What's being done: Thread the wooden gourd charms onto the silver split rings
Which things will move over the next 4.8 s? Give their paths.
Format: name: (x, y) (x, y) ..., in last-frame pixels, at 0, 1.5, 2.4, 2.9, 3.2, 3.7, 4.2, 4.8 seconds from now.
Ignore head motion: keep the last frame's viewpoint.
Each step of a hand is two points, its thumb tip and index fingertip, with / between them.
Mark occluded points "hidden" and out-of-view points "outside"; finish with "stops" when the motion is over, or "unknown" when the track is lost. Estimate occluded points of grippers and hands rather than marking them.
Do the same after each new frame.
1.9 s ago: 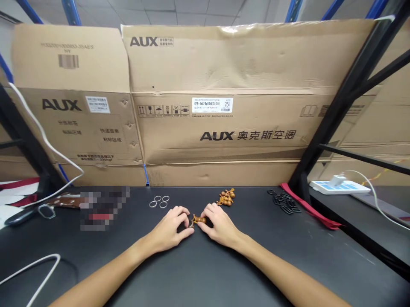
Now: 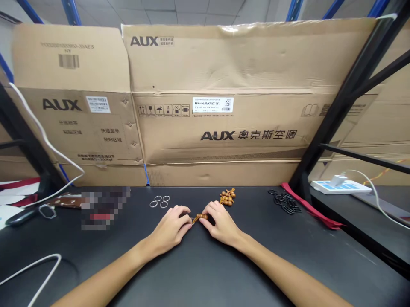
wooden gourd charm: (202, 217) (195, 189) stops
silver split ring: (190, 220) (188, 189) stops
silver split ring: (164, 205) (164, 205) (164, 205) (181, 212) (193, 217) stops
left hand: (190, 224)/(192, 227) (192, 228)/(194, 213) (189, 221)/(184, 207) (191, 227)/(195, 214) (191, 227)/(196, 222) (191, 224)/(195, 224) (194, 224)/(190, 229) (190, 216)/(191, 225)
right hand: (202, 218)/(204, 218) (198, 224)/(198, 208) (202, 216)/(204, 204) (205, 218)/(198, 212) (204, 218)/(199, 217) (204, 216)/(205, 216) (202, 220)/(200, 219) (200, 222)/(197, 223)

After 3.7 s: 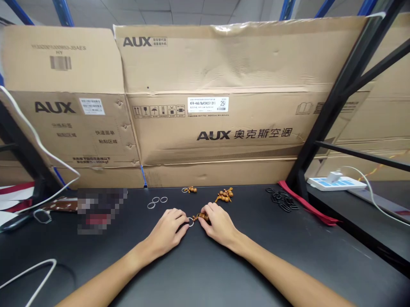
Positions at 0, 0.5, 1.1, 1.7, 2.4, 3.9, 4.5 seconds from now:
wooden gourd charm: (203, 217) (201, 219) (195, 223) (196, 224) (197, 225) (199, 221) (201, 222)
left hand: (188, 225)/(192, 225) (191, 225)/(188, 230) (187, 217)/(188, 226) (187, 217)/(189, 227) (188, 218)/(189, 227) (191, 222)/(192, 228) (191, 235)/(191, 233)
right hand: (202, 217)/(202, 217) (200, 221)/(198, 220) (197, 223)/(194, 224) (197, 225)/(195, 225) (196, 226)/(196, 227) (198, 223)/(197, 219) (198, 223)/(196, 222)

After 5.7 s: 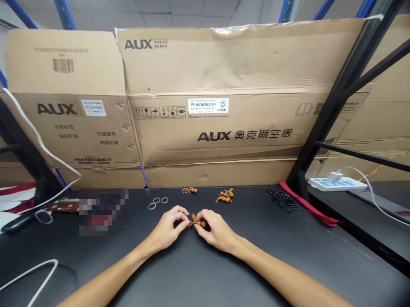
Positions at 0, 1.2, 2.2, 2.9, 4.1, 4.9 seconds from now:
left hand: (189, 221)/(189, 227) (192, 221)/(193, 229) (191, 226)/(191, 234) (192, 227)/(194, 232) (193, 230)/(189, 238) (192, 231)/(191, 235)

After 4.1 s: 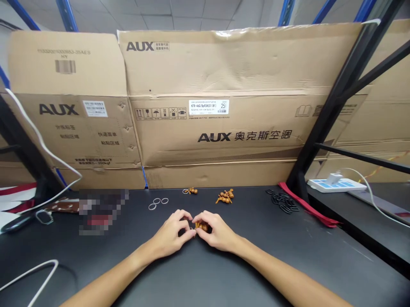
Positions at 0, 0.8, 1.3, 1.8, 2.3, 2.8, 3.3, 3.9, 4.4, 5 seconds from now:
wooden gourd charm: (202, 226) (203, 225) (202, 220) (190, 190) stops
silver split ring: (193, 229) (192, 225) (192, 224) (183, 189) stops
wooden gourd charm: hidden hidden hidden hidden hidden hidden (205, 211) (202, 222) stops
silver split ring: (165, 200) (165, 200) (165, 200) (165, 200) (165, 200) (165, 200) (188, 211) (188, 221) stops
left hand: (194, 231)/(189, 238) (192, 231)/(192, 235) (191, 227)/(192, 232) (190, 228)/(190, 213) (189, 227)/(190, 213) (188, 225)/(187, 211) (188, 227)/(192, 214) (188, 224)/(191, 225) (187, 222)/(188, 228) (188, 218)/(191, 222)
right hand: (198, 229)/(193, 224) (198, 228)/(195, 226) (200, 219)/(199, 220) (196, 226)/(195, 211) (197, 226)/(195, 210) (197, 225)/(196, 209) (206, 216)/(202, 210) (201, 224)/(197, 221) (201, 223)/(199, 222) (200, 220)/(197, 222)

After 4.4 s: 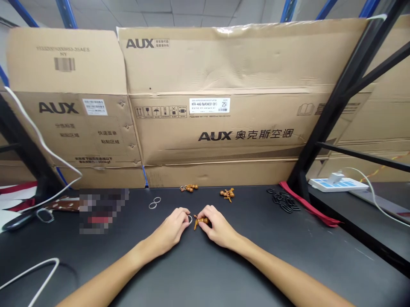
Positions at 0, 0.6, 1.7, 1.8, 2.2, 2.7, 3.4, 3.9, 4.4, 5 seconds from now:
wooden gourd charm: (202, 221) (202, 219) (202, 215) (202, 215) (201, 225) (199, 229) (199, 232) (199, 230) (194, 229) (196, 235)
silver split ring: (189, 219) (191, 219) (193, 228) (193, 227) (191, 218) (193, 221) (193, 224) (192, 225) (191, 225) (192, 229)
left hand: (188, 221)/(189, 227) (188, 217)/(191, 221) (191, 230)/(192, 237) (191, 228)/(192, 234) (189, 217)/(188, 225) (193, 220)/(190, 229) (194, 222)/(192, 231) (194, 224)/(191, 232) stops
right hand: (202, 222)/(199, 221) (200, 219)/(197, 221) (201, 213)/(198, 216) (201, 214)/(199, 216) (198, 217)/(200, 222) (196, 219)/(199, 223) (194, 221)/(198, 224) (195, 220)/(199, 223) (197, 226)/(191, 230) (195, 225)/(194, 230)

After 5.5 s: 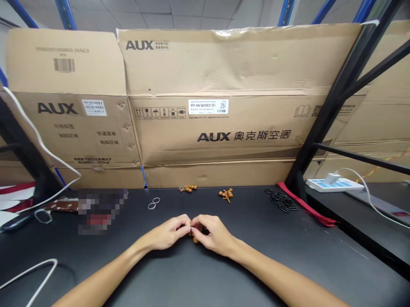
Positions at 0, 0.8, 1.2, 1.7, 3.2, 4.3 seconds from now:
wooden gourd charm: (195, 236) (200, 225) (196, 227) (196, 226) (199, 221) (197, 224)
right hand: (194, 230)/(191, 230) (195, 228)/(194, 226) (196, 228)/(193, 233) (194, 228)/(190, 228) (199, 224)/(195, 224) (199, 221)/(196, 225)

